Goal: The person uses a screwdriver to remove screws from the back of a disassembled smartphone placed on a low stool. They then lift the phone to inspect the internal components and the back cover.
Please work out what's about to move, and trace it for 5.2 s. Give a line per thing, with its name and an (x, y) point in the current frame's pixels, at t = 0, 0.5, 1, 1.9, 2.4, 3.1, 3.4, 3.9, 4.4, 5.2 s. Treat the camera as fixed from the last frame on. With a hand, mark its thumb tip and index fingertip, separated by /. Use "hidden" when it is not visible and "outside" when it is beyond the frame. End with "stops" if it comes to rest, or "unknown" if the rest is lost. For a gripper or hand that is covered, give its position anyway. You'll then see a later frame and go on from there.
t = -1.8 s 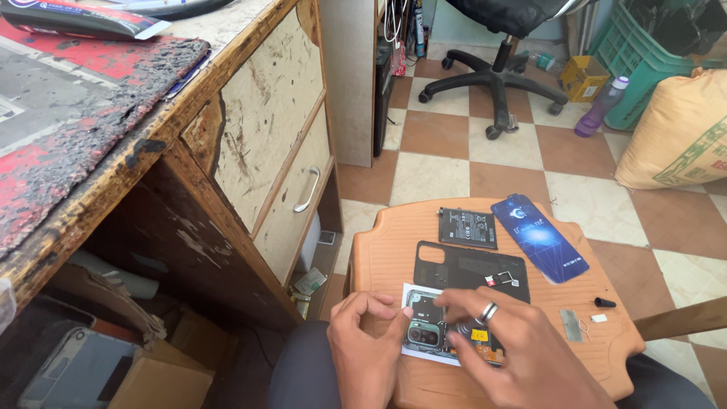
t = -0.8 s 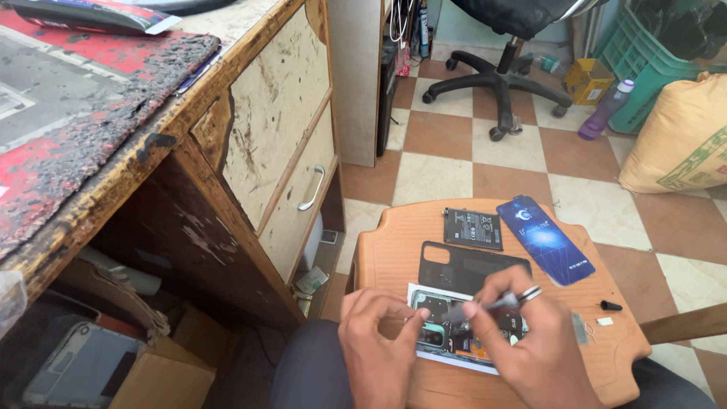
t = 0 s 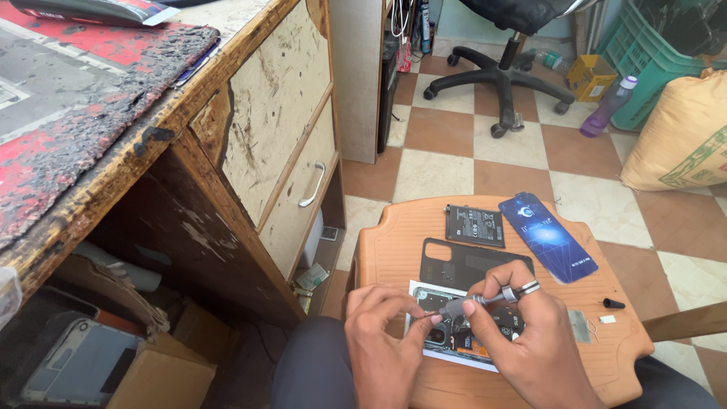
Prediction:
gray precision screwdriver: (475, 303) (474, 303) (473, 304) (451, 324) (444, 325) (435, 335) (427, 337) (430, 335) (434, 334) (440, 327)
left hand: (433, 320)/(419, 315) (436, 321)/(422, 316) (434, 321)/(419, 314) (400, 328)/(397, 305) (407, 331)/(397, 308) (405, 329)/(396, 320) (414, 324)/(395, 323) (404, 328)/(399, 319) stops
right hand: (469, 305)/(489, 301) (470, 305)/(488, 301) (464, 316)/(483, 300) (440, 339)/(458, 313) (440, 335)/(454, 311) (421, 339)/(424, 321) (413, 353)/(421, 331) (417, 350)/(422, 320) (429, 346)/(426, 316) (431, 332)/(430, 290)

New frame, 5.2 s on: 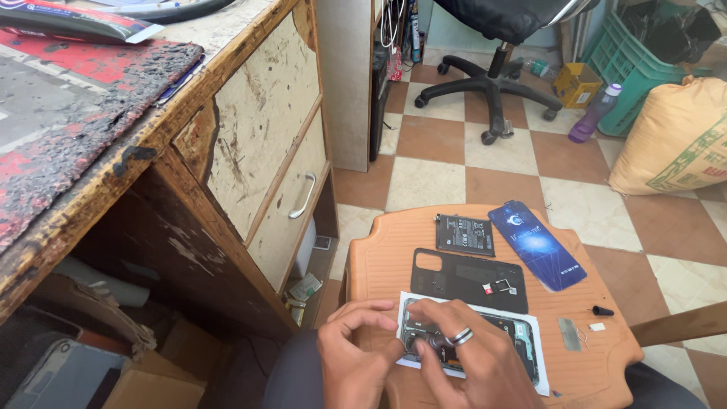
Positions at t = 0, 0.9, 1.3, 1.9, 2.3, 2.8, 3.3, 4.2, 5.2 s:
gray precision screwdriver: (431, 340) (429, 350) (438, 341) (487, 290) (525, 285) (599, 321) (595, 324) stops
left hand: (396, 342)/(393, 331) (399, 346)/(392, 328) (397, 345)/(393, 331) (399, 353)/(396, 332) (412, 344)/(412, 329) (503, 387)/(494, 336) (507, 391)/(496, 335) (512, 389)/(500, 337) (511, 392)/(504, 337)
right hand: (422, 344)/(420, 302) (406, 343)/(417, 328) (417, 338)/(431, 328) (475, 289)/(491, 286) (514, 281)/(535, 279) (577, 308)/(613, 316) (573, 313)/(610, 318) stops

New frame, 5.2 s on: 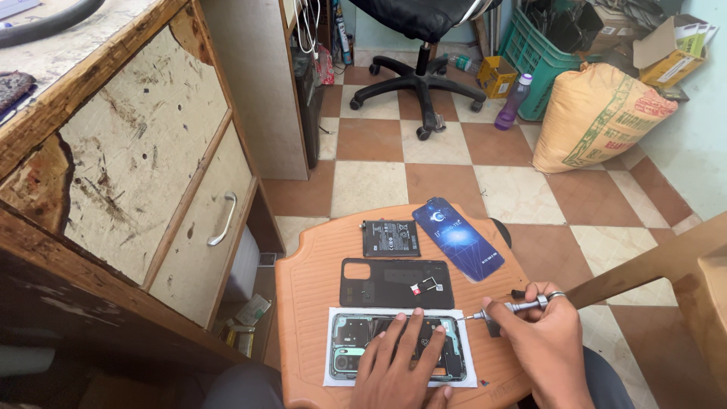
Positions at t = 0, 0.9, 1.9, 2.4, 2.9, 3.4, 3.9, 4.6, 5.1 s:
gray precision screwdriver: (509, 309) (475, 302) (492, 300) (493, 303) (493, 308) (492, 311) (487, 310) (493, 306) (494, 304)
left hand: (449, 386)/(438, 333) (447, 388)/(439, 332) (448, 391)/(428, 326) (447, 391)/(428, 326) (448, 390)/(429, 326) (447, 390)/(430, 328) (420, 359)/(403, 318) (372, 299)/(359, 301) (367, 298)/(367, 298)
right hand: (489, 301)/(523, 302) (457, 297)/(456, 282) (475, 295)/(476, 250) (473, 296)/(480, 253) (475, 298)/(483, 268) (467, 299)/(484, 281) (470, 305)/(480, 285) (481, 294)/(492, 284) (482, 296)/(493, 283)

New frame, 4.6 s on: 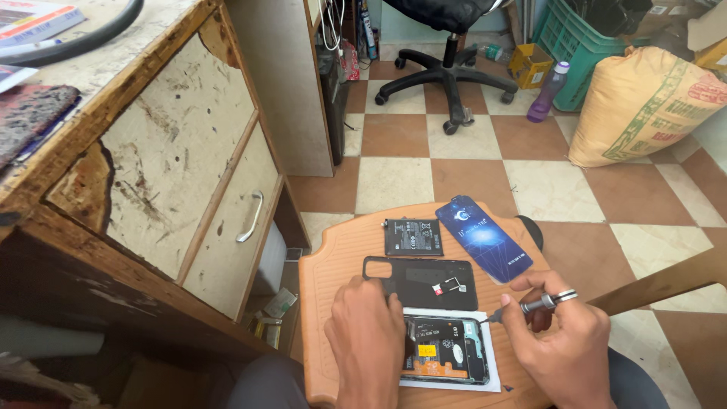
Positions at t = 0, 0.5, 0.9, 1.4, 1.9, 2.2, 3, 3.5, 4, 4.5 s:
gray precision screwdriver: (519, 309) (520, 308) (520, 308) (522, 305) (509, 315) (513, 314) (506, 318) (510, 311) (504, 314) (502, 314)
left hand: (393, 298)/(380, 300) (388, 297)/(388, 297) (386, 296)/(383, 290) (432, 317)/(421, 325) (449, 336)/(426, 335) (451, 336)/(419, 345) (455, 338)/(418, 336) (475, 358)/(439, 295) (369, 308)/(368, 279) (370, 325)/(373, 291)
right hand: (507, 297)/(518, 287) (507, 299)/(519, 285) (509, 299)/(519, 282) (510, 298)/(522, 277) (497, 306)/(508, 285) (500, 306)/(513, 284) (495, 316)/(507, 290) (501, 309)/(518, 281) (493, 310)/(507, 284) (478, 314)/(502, 287)

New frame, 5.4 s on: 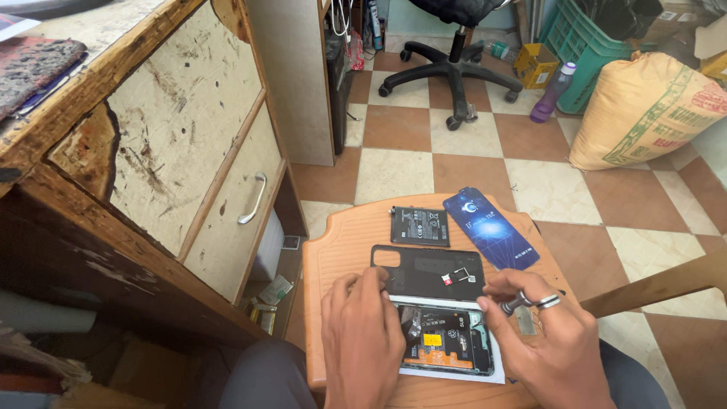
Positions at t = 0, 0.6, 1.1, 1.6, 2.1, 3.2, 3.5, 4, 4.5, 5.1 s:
gray precision screwdriver: (509, 306) (509, 311) (513, 311) (510, 311) (506, 311) (506, 308) (527, 301) (523, 300) (518, 301) (526, 303)
left hand: (383, 298)/(385, 282) (397, 289)/(394, 285) (400, 283)/(394, 276) (397, 277)/(400, 273) (391, 275)/(396, 272) (449, 304)/(450, 306) (446, 305)/(451, 309) (446, 300)/(449, 306) (454, 300)/(452, 306) (430, 303)/(456, 293)
right hand: (487, 302)/(499, 277) (490, 309)/(500, 288) (492, 312)/(504, 285) (494, 313)/(506, 290) (488, 318)/(497, 287) (490, 309)/(501, 289) (513, 295)/(528, 288) (508, 298)/(525, 287) (504, 304)/(517, 282) (516, 303)/(524, 268)

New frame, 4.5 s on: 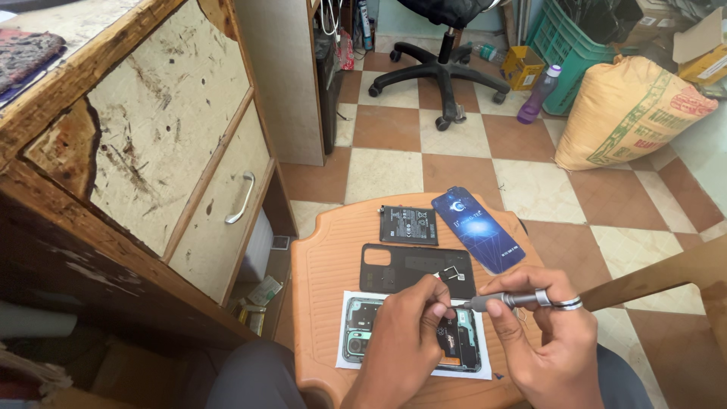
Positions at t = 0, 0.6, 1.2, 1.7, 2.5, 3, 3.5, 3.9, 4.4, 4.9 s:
left hand: (443, 300)/(441, 306) (420, 303)/(446, 292) (416, 307)/(446, 292) (383, 278)/(399, 263) (382, 280)/(381, 280) (383, 281)/(382, 279) (379, 307)/(373, 270) (383, 291)/(391, 274) (397, 267)/(406, 260) (420, 280)/(418, 273)
right hand: (493, 303)/(506, 281) (505, 302)/(513, 268) (497, 307)/(501, 273) (489, 310)/(498, 284) (495, 327)/(495, 278) (494, 325)/(500, 281) (489, 321)/(499, 280) (493, 324)/(497, 279) (488, 321)/(497, 279) (488, 312)/(499, 288)

